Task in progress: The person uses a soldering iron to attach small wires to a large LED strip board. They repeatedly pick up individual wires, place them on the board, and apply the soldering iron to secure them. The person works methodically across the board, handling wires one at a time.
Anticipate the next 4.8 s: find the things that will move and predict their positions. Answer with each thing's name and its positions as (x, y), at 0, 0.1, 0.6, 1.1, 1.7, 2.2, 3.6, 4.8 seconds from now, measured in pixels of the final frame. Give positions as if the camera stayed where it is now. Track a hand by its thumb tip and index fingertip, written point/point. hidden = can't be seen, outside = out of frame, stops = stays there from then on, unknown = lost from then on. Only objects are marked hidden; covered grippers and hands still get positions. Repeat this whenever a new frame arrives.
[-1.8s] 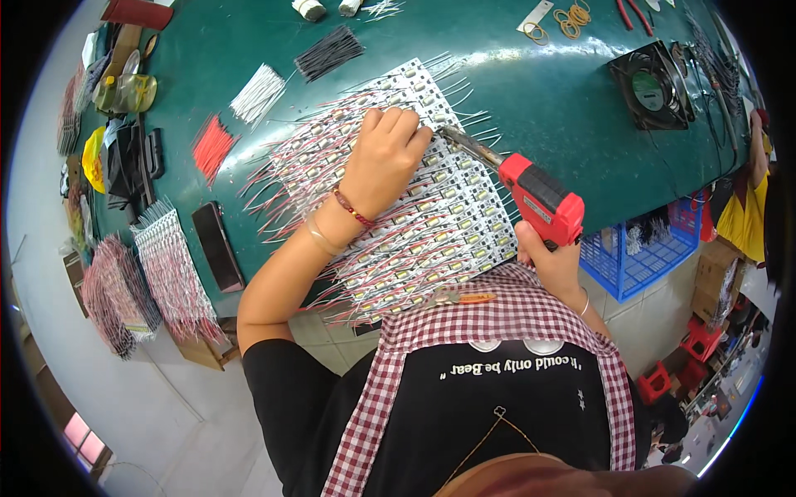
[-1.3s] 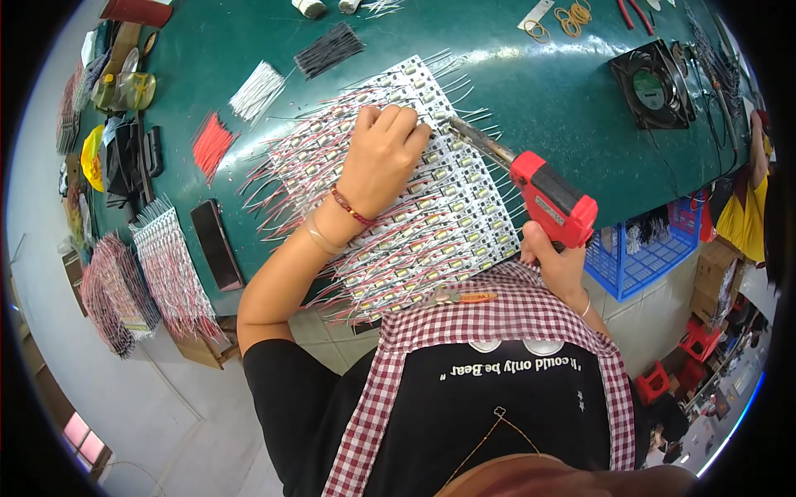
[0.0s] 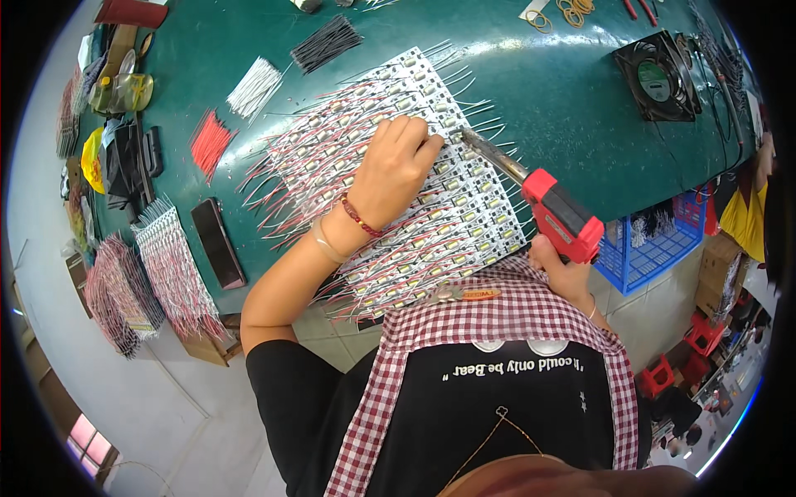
red soldering iron gun: (555, 209) (558, 209) (570, 223) (552, 228) (551, 227) (584, 218) (626, 137) (616, 121)
small bunch of black wires: hidden hidden hidden hidden hidden hidden (540, 196) (528, 182)
left hand: (423, 154)/(439, 142) (424, 154)/(439, 142) (426, 168)/(445, 153) (432, 172)/(445, 156) (429, 170)/(446, 155) (425, 172)/(449, 156) (556, 180)/(550, 190) (543, 166)/(540, 172)
right hand: (527, 243)/(533, 228) (531, 242)/(536, 231) (546, 251)/(546, 234) (531, 258)/(533, 242) (529, 259)/(531, 243) (557, 241)/(557, 218) (566, 169)/(574, 162) (555, 151)/(562, 143)

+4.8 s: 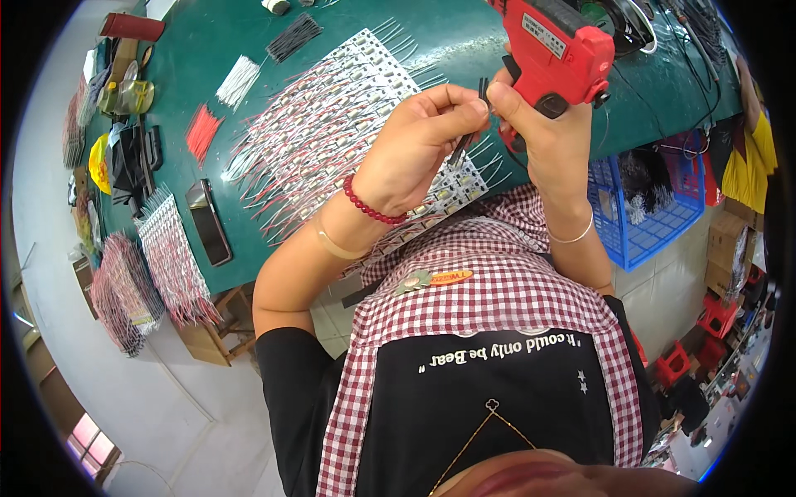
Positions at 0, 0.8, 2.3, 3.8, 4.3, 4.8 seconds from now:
red soldering iron gun: (551, 47) (632, 57) (539, 82) (497, 101) (494, 98) (501, 106)
small bunch of black wires: (473, 122) (462, 114) (465, 118) (461, 150) (460, 148) (456, 169)
left hand: (484, 103)/(486, 113) (474, 105)/(478, 100) (458, 116)/(466, 116) (463, 153)/(460, 147) (460, 154)/(455, 147) (446, 179)/(445, 167)
right hand: (493, 85)/(503, 80) (557, 69)/(575, 42) (495, 114)/(510, 107) (476, 147)/(487, 118) (472, 149)/(478, 132) (475, 160)/(480, 159)

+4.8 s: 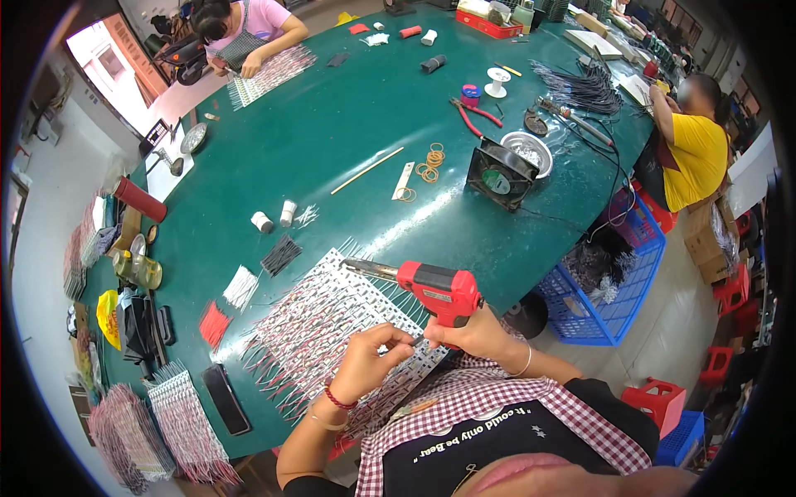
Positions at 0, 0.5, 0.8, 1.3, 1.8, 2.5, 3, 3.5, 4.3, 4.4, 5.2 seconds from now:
red soldering iron gun: (434, 287) (439, 282) (435, 289) (429, 296) (431, 297) (484, 277) (475, 300) (477, 329) (481, 329) (482, 329) (495, 344)
left hand: (411, 349)/(409, 341) (398, 347)/(398, 344) (398, 358)/(394, 356) (404, 355)/(403, 347) (419, 336)/(417, 332) (401, 335)/(402, 330) (351, 323)/(360, 311) (360, 329)/(368, 315) (362, 328)/(370, 313) (363, 328)/(370, 314) (373, 337)/(381, 321)
right hand: (425, 331)/(429, 328) (424, 329)/(429, 328) (428, 332)/(431, 333) (425, 335)/(425, 324) (426, 331)/(429, 314) (460, 315)/(456, 294) (467, 325)/(461, 313) (467, 356)/(467, 352) (468, 358)/(469, 357) (469, 357)/(469, 357) (480, 377)/(475, 368)

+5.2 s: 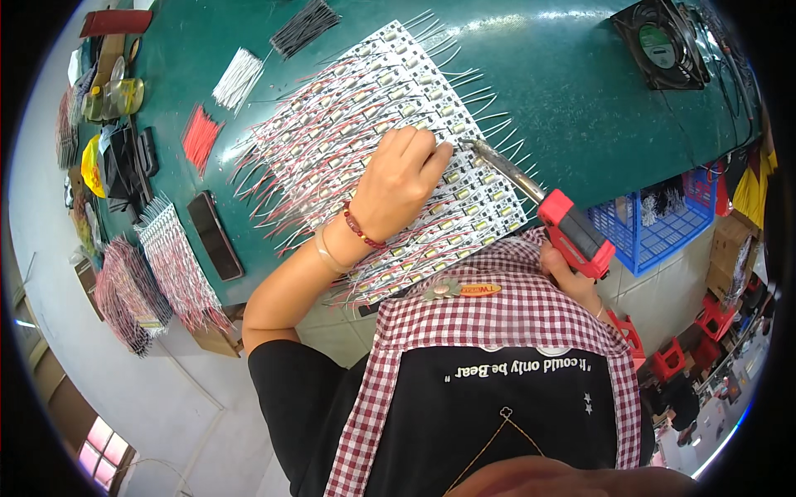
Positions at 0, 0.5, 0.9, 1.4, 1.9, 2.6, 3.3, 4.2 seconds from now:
red soldering iron gun: (570, 229) (568, 231) (568, 231) (561, 228) (582, 225) (585, 227) (571, 238) (579, 250)
left hand: (430, 167)/(449, 149) (433, 165)/(450, 148) (431, 165)/(448, 148) (433, 164)/(450, 147) (430, 165)/(449, 147) (434, 163)/(448, 148) (439, 181)/(458, 164) (444, 189)/(463, 170)
right hand: (539, 261)/(535, 245) (539, 257)/(540, 243) (538, 257)/(541, 247) (535, 255)/(539, 243) (551, 253)/(548, 253) (553, 250)/(551, 254) (544, 267)/(545, 254) (546, 274)/(549, 266)

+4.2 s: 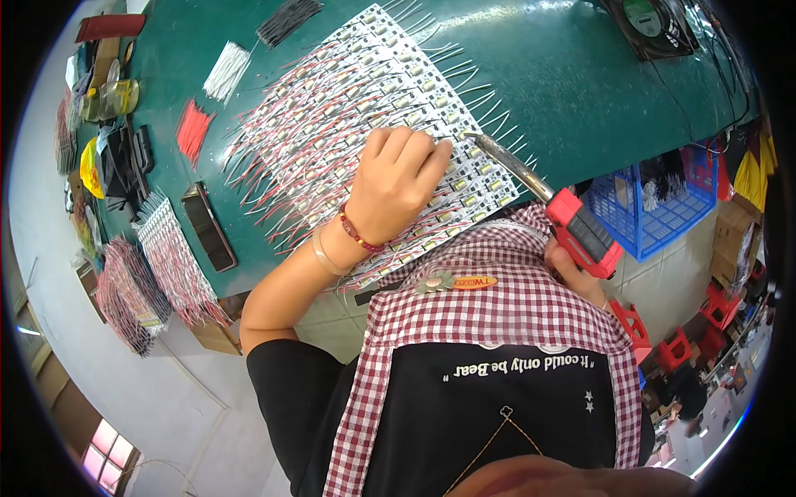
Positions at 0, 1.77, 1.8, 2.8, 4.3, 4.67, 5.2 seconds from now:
red soldering iron gun: (578, 229) (584, 240) (584, 240) (580, 250) (575, 265) (571, 261) (593, 251)
left hand: (431, 166)/(449, 146) (440, 174)/(455, 157) (439, 174)/(454, 157) (452, 184)/(466, 171) (458, 196)/(472, 186) stops
right hand: (545, 255)/(548, 248) (550, 264)/(550, 253) (550, 265)/(550, 253) (551, 274)/(554, 263) (552, 280)/(556, 262) (552, 280)/(556, 261) (561, 274)/(560, 267)

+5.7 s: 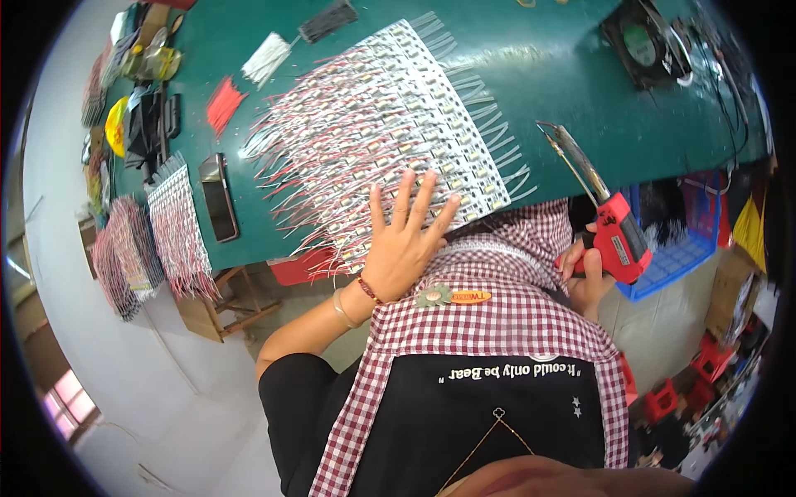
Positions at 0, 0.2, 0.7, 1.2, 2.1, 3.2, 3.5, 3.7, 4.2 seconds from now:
red soldering iron gun: (618, 234) (625, 226) (633, 214) (639, 210) (575, 269) (571, 280) (569, 281) (585, 279) (679, 253)
left hand: (442, 244)/(458, 198) (447, 232)/(461, 185) (333, 21)/(325, 20) (332, 20)/(327, 21) (458, 199)/(477, 193) (465, 202)/(478, 194) (466, 203)/(479, 194) (465, 203)/(478, 195) (458, 206)/(474, 199)
right hand: (592, 250)/(591, 223) (600, 242)/(599, 213) (608, 230)/(604, 199) (614, 226)/(609, 196) (549, 289)/(547, 285) (542, 299)/(544, 291) (540, 300)/(544, 291) (553, 295)/(549, 292) (662, 266)/(656, 232)

